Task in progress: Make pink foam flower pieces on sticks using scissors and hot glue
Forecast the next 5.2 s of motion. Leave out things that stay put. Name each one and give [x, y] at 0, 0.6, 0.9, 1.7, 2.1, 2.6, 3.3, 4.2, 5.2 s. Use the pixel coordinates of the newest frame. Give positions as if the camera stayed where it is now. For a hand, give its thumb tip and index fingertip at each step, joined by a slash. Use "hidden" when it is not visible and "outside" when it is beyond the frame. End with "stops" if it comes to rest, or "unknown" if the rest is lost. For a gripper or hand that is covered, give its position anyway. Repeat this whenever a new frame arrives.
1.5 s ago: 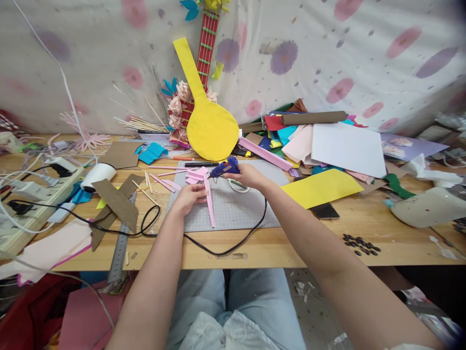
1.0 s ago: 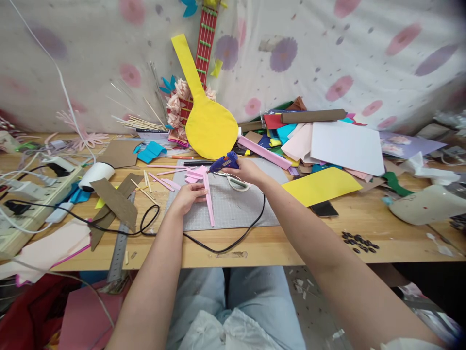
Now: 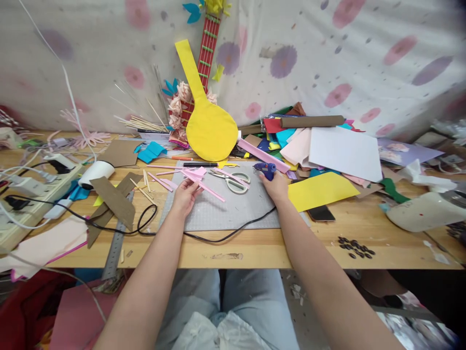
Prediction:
left hand: [200, 182]/[196, 179] [200, 180]/[195, 180] [201, 180]/[196, 180] [200, 179]/[194, 180] [200, 179]/[193, 180] [204, 180]/[197, 180] [196, 177]/[189, 179] [206, 181]/[205, 181] [210, 184]/[209, 180]
right hand: [260, 174]/[269, 174] [213, 192]/[217, 187] [217, 188]/[218, 189] [217, 189]/[218, 190] [216, 190]/[217, 191] [208, 192]/[208, 189] [215, 190]/[215, 188] [220, 185]/[222, 183] [215, 188]/[215, 199]

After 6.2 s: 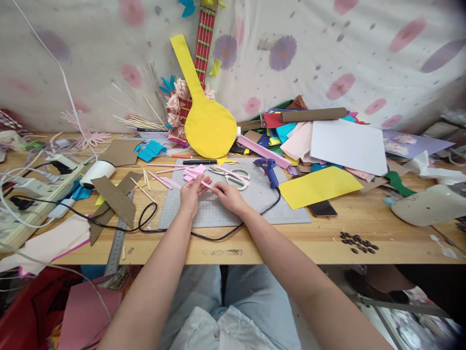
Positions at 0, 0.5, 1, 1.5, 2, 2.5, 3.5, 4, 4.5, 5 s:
pink foam-wrapped stick: [204, 184] [204, 183] [200, 182] [201, 181] [203, 183] [203, 183] [196, 181] [192, 183] [191, 177] [194, 180]
white-handled scissors: [234, 176] [234, 176] [234, 176] [234, 176] [234, 176] [234, 176] [234, 176] [229, 176] [230, 177] [220, 190]
thin pink foam-wrapped stick: [232, 174] [232, 174] [232, 174] [232, 174] [232, 174] [232, 174] [226, 150] [229, 161] stops
left hand: [201, 176]/[205, 176] [196, 174]/[203, 175] [187, 172]/[195, 175] [193, 173]/[197, 174] [198, 176]/[199, 177] [203, 177]/[204, 180] [199, 177]/[200, 181] [194, 177]/[197, 178] [190, 177]/[193, 178] [196, 176]/[200, 178]
right hand: [211, 188]/[213, 194] [214, 189]/[214, 196] [214, 189]/[213, 198] [214, 189]/[214, 198] [217, 186]/[216, 195] [216, 188]/[218, 194] [238, 158]/[235, 156] [236, 184]/[236, 178] [228, 184]/[234, 180] [218, 196]/[226, 192]

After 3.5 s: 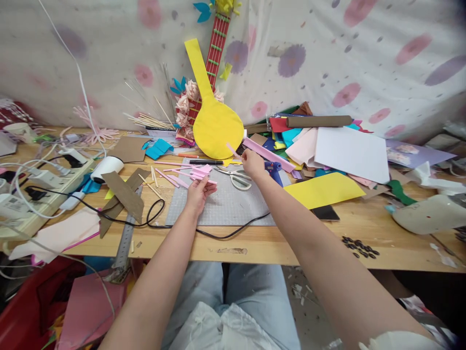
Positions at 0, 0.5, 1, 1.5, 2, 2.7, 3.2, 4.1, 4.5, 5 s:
white-handled scissors: [237, 178] [236, 177] [239, 177] [228, 190] [228, 191] [236, 187] [230, 190] [230, 189] [230, 189] [235, 184]
thin pink foam-wrapped stick: [234, 152] [237, 162] stops
left hand: [208, 176]/[208, 180] [203, 176]/[205, 178] [198, 176]/[202, 177] [205, 175]/[208, 177] [205, 177]/[209, 177] [206, 177]/[208, 175] stops
right hand: [245, 160]/[242, 158] [242, 185]/[242, 179] [235, 184]/[241, 181] [225, 196]/[232, 193] [224, 198]/[234, 194] [230, 191]/[239, 191] [225, 196]/[234, 193] [223, 196]/[233, 193] [224, 195]/[233, 191] [230, 188]/[239, 191]

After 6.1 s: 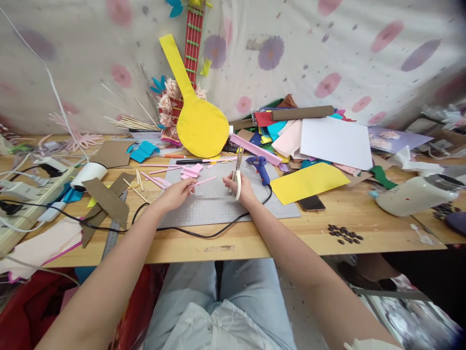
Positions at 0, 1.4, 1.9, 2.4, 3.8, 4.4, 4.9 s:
pink foam-wrapped stick: [199, 182] [190, 180] [191, 178] [190, 182] [190, 181] [190, 183] [197, 191]
white-handled scissors: [237, 175] [216, 189] [216, 189] [215, 189] [217, 190] [217, 190] [228, 180]
left hand: [193, 187]/[198, 187] [199, 185]/[202, 186] [199, 184]/[202, 188] [199, 185]/[197, 195] [200, 186]/[202, 191] [199, 186]/[202, 193] [206, 191]/[198, 197]
right hand: [223, 178]/[228, 180] [209, 197]/[219, 194] [210, 194]/[222, 195] [209, 199]/[219, 194] [209, 196]/[222, 196] [210, 198]/[221, 195] [228, 185]/[233, 177]

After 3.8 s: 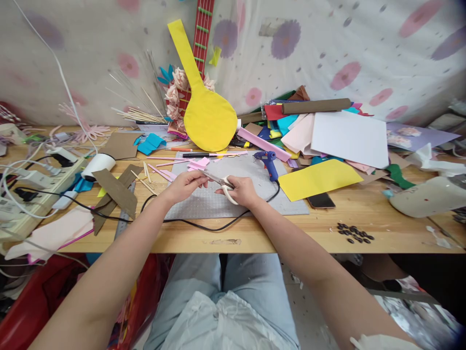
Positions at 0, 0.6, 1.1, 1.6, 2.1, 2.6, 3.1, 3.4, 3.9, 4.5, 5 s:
pink foam-wrapped stick: [198, 174] [198, 175] [204, 184] [215, 177] [232, 174] [224, 167] [197, 168] [163, 169] [172, 153] [159, 160] [170, 158]
white-handled scissors: [224, 184] [224, 184] [235, 174] [236, 169] stops
bunch of pink foam-wrapped sticks: [161, 170] [161, 170] [161, 170] [161, 170] [161, 170] [161, 170] [161, 170] [161, 170] [161, 170] [167, 163] [173, 160]
left hand: [208, 179]/[209, 185] [207, 179]/[209, 186] [213, 184]/[205, 191] [240, 211]/[239, 214] [214, 179]/[216, 180] [187, 165]/[189, 173] [187, 158]/[185, 163] [161, 154]/[163, 161] [174, 162]/[171, 162] [167, 164]/[167, 164] [171, 164]/[168, 163]
right hand: [217, 190]/[229, 190] [217, 191]/[228, 189] [234, 179]/[240, 172] [222, 178]/[218, 184] [229, 172]/[232, 174] [228, 173]/[228, 176] [219, 179]/[221, 184] [220, 178]/[222, 186] [225, 177]/[227, 179] stops

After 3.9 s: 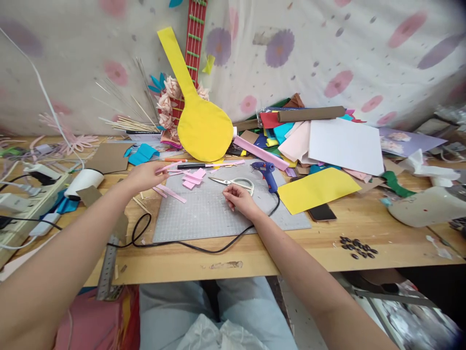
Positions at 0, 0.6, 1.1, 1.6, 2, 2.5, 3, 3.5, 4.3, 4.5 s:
pink foam-wrapped stick: [166, 167] [151, 174] [164, 169] [141, 120] [166, 153] [214, 168] [213, 169] [202, 174] [205, 191] [205, 191]
bunch of pink foam-wrapped sticks: [159, 187] [160, 176] [167, 171] [140, 116] [165, 152] [216, 166] [215, 165] [200, 172] [204, 191] [204, 191]
left hand: [168, 177]/[164, 177] [160, 179]/[160, 178] [165, 178]/[162, 176] [152, 120]/[157, 131] [174, 160]/[176, 166] [214, 186]/[216, 176] [137, 191]/[144, 191] [140, 190]/[146, 192] unknown
right hand: [223, 193]/[225, 193] [222, 194]/[224, 195] [222, 194]/[224, 195] [222, 194]/[224, 196] [221, 194]/[223, 195] [202, 169]/[198, 176] [206, 166]/[211, 176] [205, 184]/[208, 192] [198, 189]/[206, 181] [217, 173]/[217, 169]

